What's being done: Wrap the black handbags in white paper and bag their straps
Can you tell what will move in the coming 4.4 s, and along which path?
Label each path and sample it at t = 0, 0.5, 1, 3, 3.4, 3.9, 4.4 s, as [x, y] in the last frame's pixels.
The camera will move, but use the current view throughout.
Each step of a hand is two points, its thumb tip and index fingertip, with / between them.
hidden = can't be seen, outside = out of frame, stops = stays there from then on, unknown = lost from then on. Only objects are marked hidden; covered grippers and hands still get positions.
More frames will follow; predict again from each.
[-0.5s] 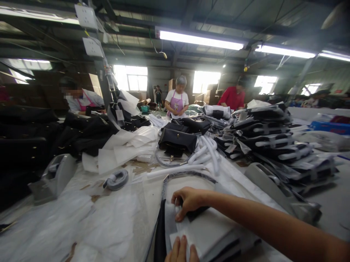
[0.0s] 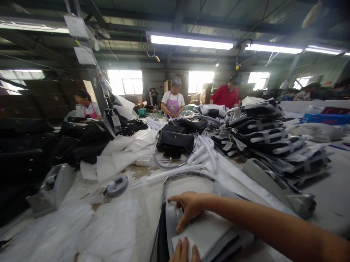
black handbag wrapped in white paper: [205, 233] [200, 233] [203, 233] outside [245, 249] [212, 217] [211, 212]
coiled strap in a white sleeve: [116, 186] [116, 186] [116, 186] [166, 180] [227, 206] [189, 175] [190, 164]
right hand: [181, 236]/[167, 201] [171, 211]/[172, 204] [237, 229]/[230, 208] [266, 223]/[227, 184] [244, 197]/[226, 180] [196, 173]/[194, 175] [195, 163]/[192, 160]

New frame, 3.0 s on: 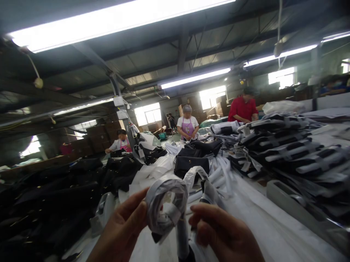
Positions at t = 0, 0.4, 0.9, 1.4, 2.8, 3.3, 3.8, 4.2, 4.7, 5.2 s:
black handbag wrapped in white paper: [196, 244] [204, 246] [205, 236] [206, 233] hidden [198, 215] [200, 231] [197, 232] [194, 236] [200, 236]
coiled strap in a white sleeve: [167, 204] [212, 225] [194, 201] [193, 191] hidden [185, 191] [193, 195] stops
small brown paper strip: hidden hidden hidden hidden hidden [221, 185] hidden hidden hidden [202, 201]
left hand: [146, 201]/[153, 187] [188, 196]/[190, 188] [187, 181]/[191, 189] [191, 181]/[195, 190] unknown
right hand: [199, 224]/[192, 205] [215, 216]/[208, 204] [197, 199]/[197, 201] [195, 190]/[193, 188] [208, 186]/[208, 183] [216, 178]/[215, 185] [194, 195]/[197, 200] [201, 196]/[196, 195] [194, 188]/[191, 195] [206, 199]/[198, 195]

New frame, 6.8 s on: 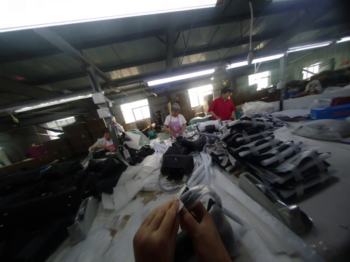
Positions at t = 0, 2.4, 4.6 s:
black handbag wrapped in white paper: [211, 239] [203, 228] [198, 233]
coiled strap in a white sleeve: [189, 200] [177, 199] [188, 199]
left hand: [173, 213]/[177, 202] [181, 201]/[176, 195] [185, 211]/[179, 200]
right hand: [179, 205]/[178, 205] [293, 219]/[295, 225] [190, 207]/[183, 205]

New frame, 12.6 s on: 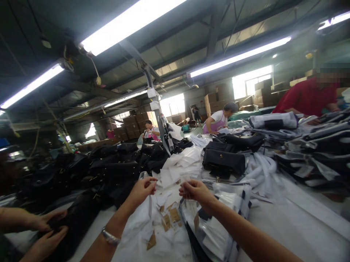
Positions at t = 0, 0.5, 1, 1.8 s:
brown hang tag with string: [182, 207] [188, 212] [199, 213] [200, 192]
left hand: [158, 183]/[158, 182] [184, 192]/[183, 192] [186, 188]/[185, 186] [199, 180]/[198, 177]
right hand: [182, 181]/[181, 187] [183, 178]/[179, 179] [198, 183]/[193, 179] [202, 204]/[198, 184]

